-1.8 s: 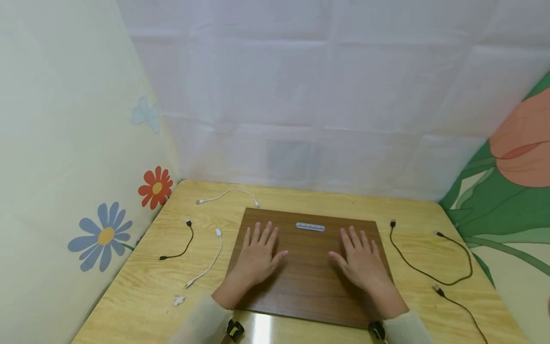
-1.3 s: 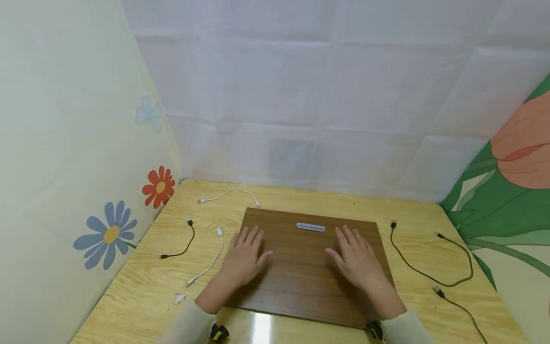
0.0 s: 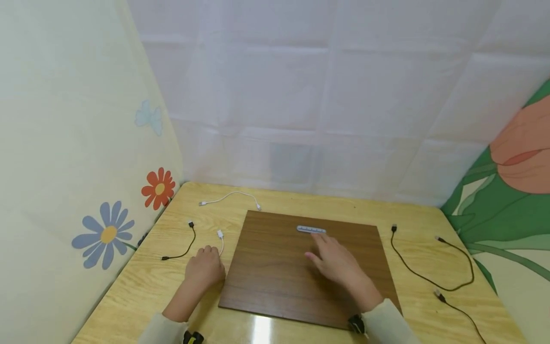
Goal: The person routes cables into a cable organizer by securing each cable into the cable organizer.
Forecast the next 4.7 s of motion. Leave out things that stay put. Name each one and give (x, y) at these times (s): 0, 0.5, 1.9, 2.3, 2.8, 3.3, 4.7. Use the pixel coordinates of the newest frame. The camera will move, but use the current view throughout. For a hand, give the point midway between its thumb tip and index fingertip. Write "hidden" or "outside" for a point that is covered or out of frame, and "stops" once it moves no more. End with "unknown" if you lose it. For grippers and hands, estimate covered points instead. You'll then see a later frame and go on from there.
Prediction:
short white USB cable: (221, 252) (220, 253) (232, 236) (251, 245) (268, 254) (283, 258) (317, 262)
left hand: (216, 265) (211, 267) (232, 240) (252, 242) (268, 254) (276, 262) (312, 280)
right hand: (312, 245) (299, 245) (267, 243) (268, 237) (276, 230) (294, 226) (321, 228)

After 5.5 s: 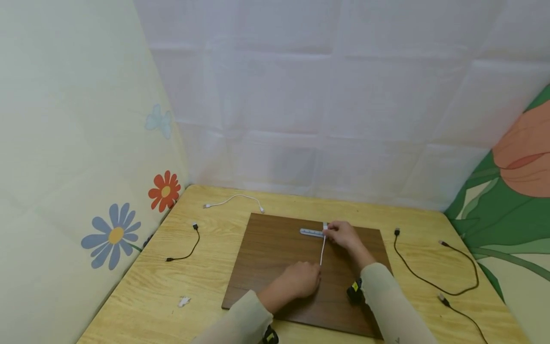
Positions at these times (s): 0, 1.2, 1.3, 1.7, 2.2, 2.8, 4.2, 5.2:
left hand: (320, 279) (323, 278) (324, 278) (324, 278) (325, 278) (327, 278) (319, 279) (259, 255)

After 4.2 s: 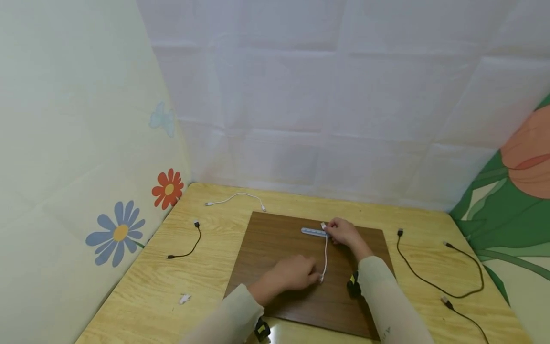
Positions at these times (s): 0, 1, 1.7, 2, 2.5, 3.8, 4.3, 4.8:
short black USB cable: (194, 247) (194, 247) (194, 247) (197, 241) (195, 246) (199, 244) (200, 239) (206, 237)
left hand: (319, 279) (260, 254) (209, 248) (201, 249) (194, 251) (191, 250) (194, 243) (204, 239)
right hand: (330, 232) (330, 231) (336, 240) (349, 248) (352, 251) unknown

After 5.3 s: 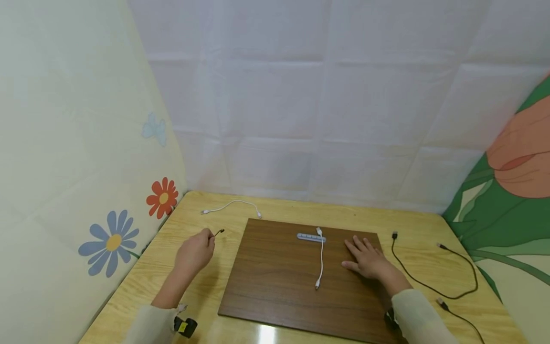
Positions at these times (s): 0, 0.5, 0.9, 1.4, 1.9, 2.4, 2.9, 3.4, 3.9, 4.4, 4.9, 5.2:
short black USB cable: (214, 236) (221, 237) (231, 237) (245, 237) (256, 240) (268, 244) (275, 242) (278, 240) (284, 242) (288, 246) (292, 246) (297, 245)
left hand: (212, 243) (220, 243) (229, 243) (244, 244) (256, 245) (266, 248) (273, 247) (277, 245) (283, 248) (287, 250) (291, 252) (297, 251)

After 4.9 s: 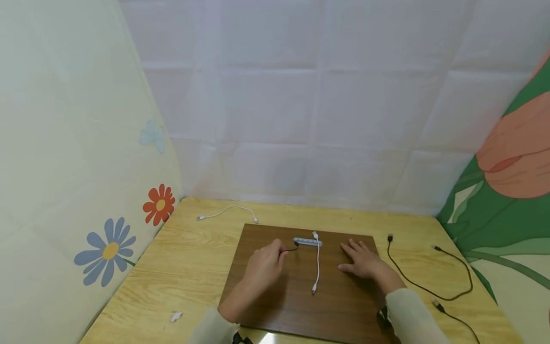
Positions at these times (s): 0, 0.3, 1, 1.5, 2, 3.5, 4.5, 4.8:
short black USB cable: (288, 250) (293, 249) (307, 249) (308, 253) (309, 255) (314, 257) stops
left hand: (287, 257) (293, 255) (305, 256) (308, 259) (309, 269) (315, 283) (310, 287) (312, 290)
right hand: (343, 258) (339, 251) (315, 240) stops

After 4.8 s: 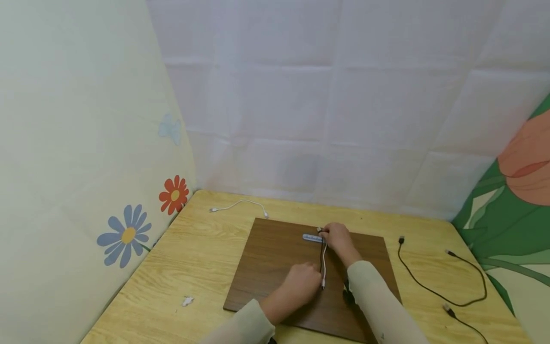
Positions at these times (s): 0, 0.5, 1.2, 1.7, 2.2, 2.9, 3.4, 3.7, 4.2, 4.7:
left hand: (317, 286) (321, 285) (319, 284) (308, 275) (289, 253) (271, 235) (268, 224) (264, 217) (263, 211) (265, 208)
right hand: (325, 237) (326, 238) (345, 254) (347, 262) unknown

